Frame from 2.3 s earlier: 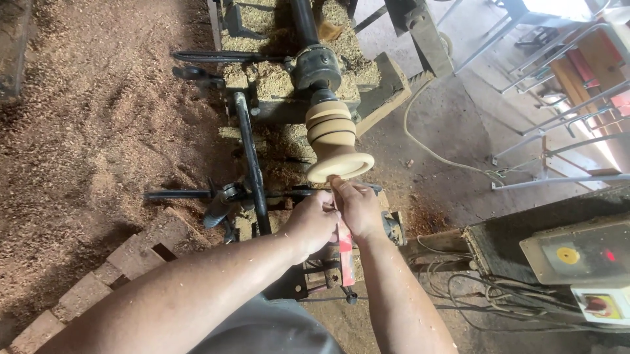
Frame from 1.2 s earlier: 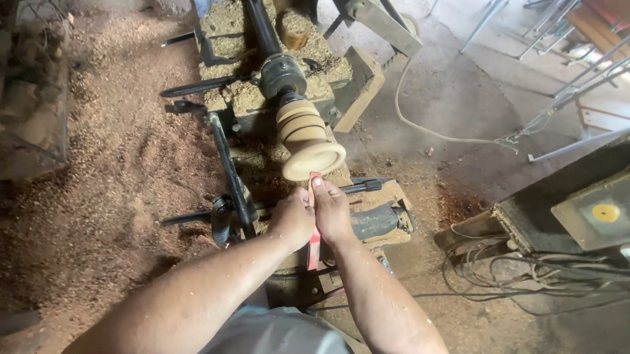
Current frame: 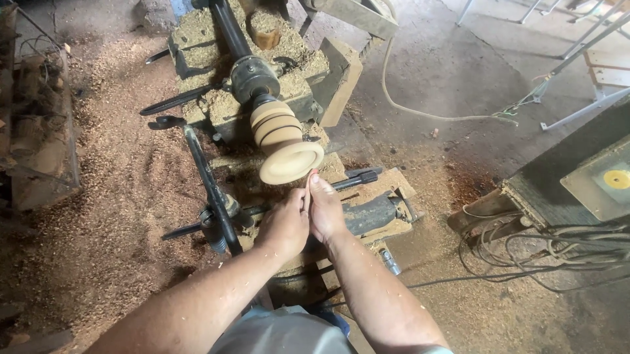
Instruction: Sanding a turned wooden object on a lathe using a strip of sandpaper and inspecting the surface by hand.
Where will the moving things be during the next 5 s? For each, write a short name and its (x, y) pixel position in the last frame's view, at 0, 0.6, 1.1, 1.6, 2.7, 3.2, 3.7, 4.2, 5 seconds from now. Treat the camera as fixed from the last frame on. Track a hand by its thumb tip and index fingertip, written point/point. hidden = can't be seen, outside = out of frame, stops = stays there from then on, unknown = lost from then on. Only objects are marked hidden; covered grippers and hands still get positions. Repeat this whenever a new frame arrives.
red sandpaper strip: (308, 195) (319, 176) (318, 167) (311, 150) (302, 164) (282, 163) (272, 156) (260, 147) (272, 160)
left hand: (307, 214)/(307, 196) (316, 214)/(312, 175) (320, 212)/(312, 169) (318, 217)/(312, 175) (276, 186)/(302, 159) (264, 187)/(281, 173) (259, 177)/(271, 167) (250, 169)/(254, 145) (256, 179)/(272, 168)
right hand: (312, 171)/(303, 185) (319, 163)/(320, 173) (316, 156)/(321, 164) (312, 154)/(319, 152) (315, 165)/(316, 163) (290, 153)/(302, 144) (274, 150)/(278, 149) (262, 143)/(272, 144) (272, 160)/(291, 140)

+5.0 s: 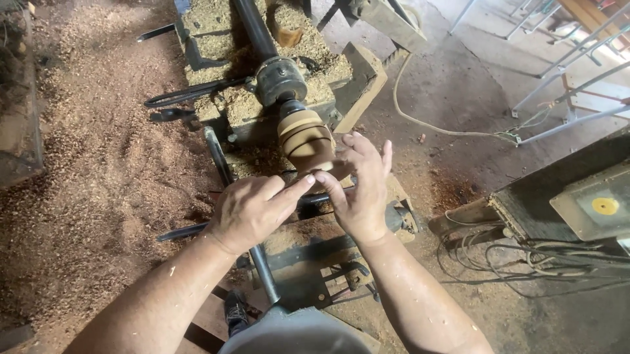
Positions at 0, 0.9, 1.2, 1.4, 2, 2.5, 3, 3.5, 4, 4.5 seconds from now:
left hand: (290, 192)/(312, 183) (283, 186)/(302, 170) (291, 192)/(310, 185) (292, 195)/(312, 189) (289, 190)/(305, 178) (292, 189)/(305, 176) (270, 189)/(282, 176) (290, 184)/(303, 155) (289, 183)/(301, 163) (288, 186)/(298, 171)
right hand: (315, 176)/(338, 157) (304, 172)/(323, 153) (319, 180)/(348, 158) (328, 196)/(336, 181) (316, 213)/(312, 168) (316, 214)/(315, 169) (294, 208)/(292, 165) (322, 207)/(312, 159) (321, 205)/(310, 162) (315, 207)/(308, 169)

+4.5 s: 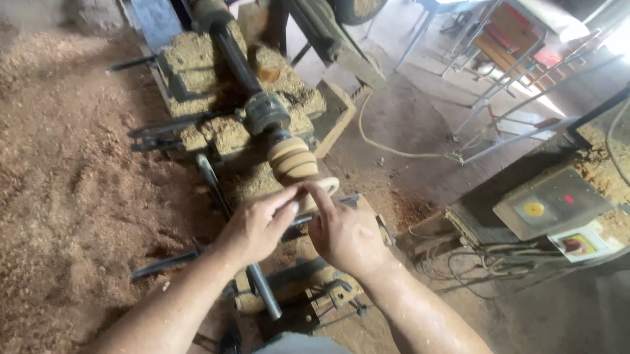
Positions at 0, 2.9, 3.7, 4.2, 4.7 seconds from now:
left hand: (294, 205)/(300, 192) (283, 184)/(288, 174) (291, 195)/(300, 181) (289, 193)/(297, 179) (290, 205)/(295, 184)
right hand: (317, 223)/(309, 189) (289, 285)/(276, 265) (268, 306)/(256, 279) (270, 312)/(259, 283) (269, 306)/(255, 280)

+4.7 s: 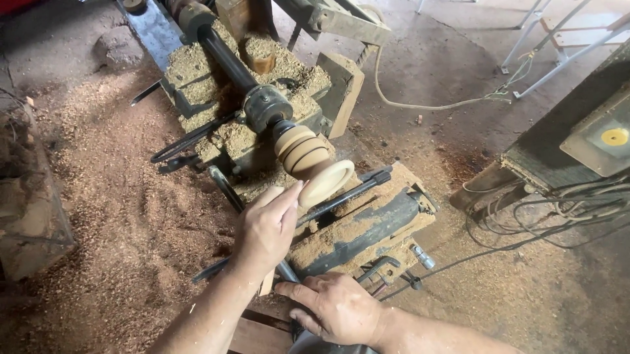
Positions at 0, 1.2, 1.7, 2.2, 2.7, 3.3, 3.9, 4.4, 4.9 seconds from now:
red sandpaper strip: (269, 279) (359, 231) (350, 152) (346, 156) (336, 163) hidden hidden (347, 160) (348, 150)
left hand: (298, 204)/(298, 182) (345, 243)/(336, 226) (320, 239)/(317, 232) (319, 235)/(316, 229) (318, 235)/(315, 226) unknown
right hand: (292, 312)/(276, 287) (368, 208)/(353, 203) (356, 154)/(348, 151) (354, 157)/(346, 152) (345, 164)/(337, 158) (347, 154)/(336, 160) unknown

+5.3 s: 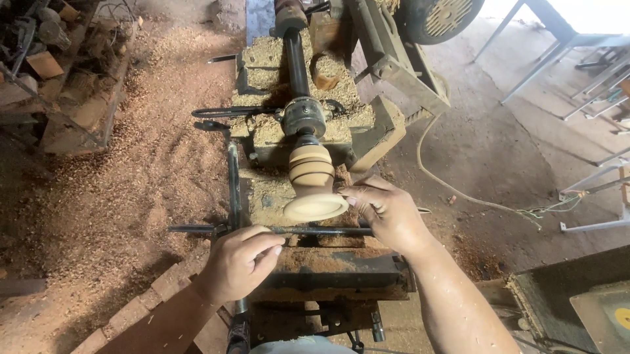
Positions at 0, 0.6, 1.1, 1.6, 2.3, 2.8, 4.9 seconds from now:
red sandpaper strip: (344, 196) (342, 197) (357, 204) (350, 205) (349, 202) (347, 220) hidden
left hand: (280, 246)/(283, 240) (281, 246)/(284, 238) (280, 246)/(284, 238) (277, 247)/(282, 240) (277, 245)/(279, 240) (266, 245)/(264, 253) unknown
right hand: (367, 207)/(342, 192) (351, 215)/(346, 199) (353, 217)/(365, 193) (350, 219)/(357, 197) (348, 220)/(357, 192) (351, 226)/(345, 220) unknown

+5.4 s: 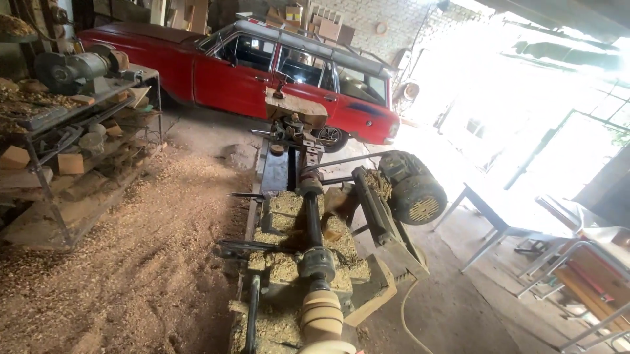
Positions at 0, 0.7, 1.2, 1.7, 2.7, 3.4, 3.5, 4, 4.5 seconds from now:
red sandpaper strip: hidden (358, 341) (361, 342) (363, 339) outside (360, 345) stops

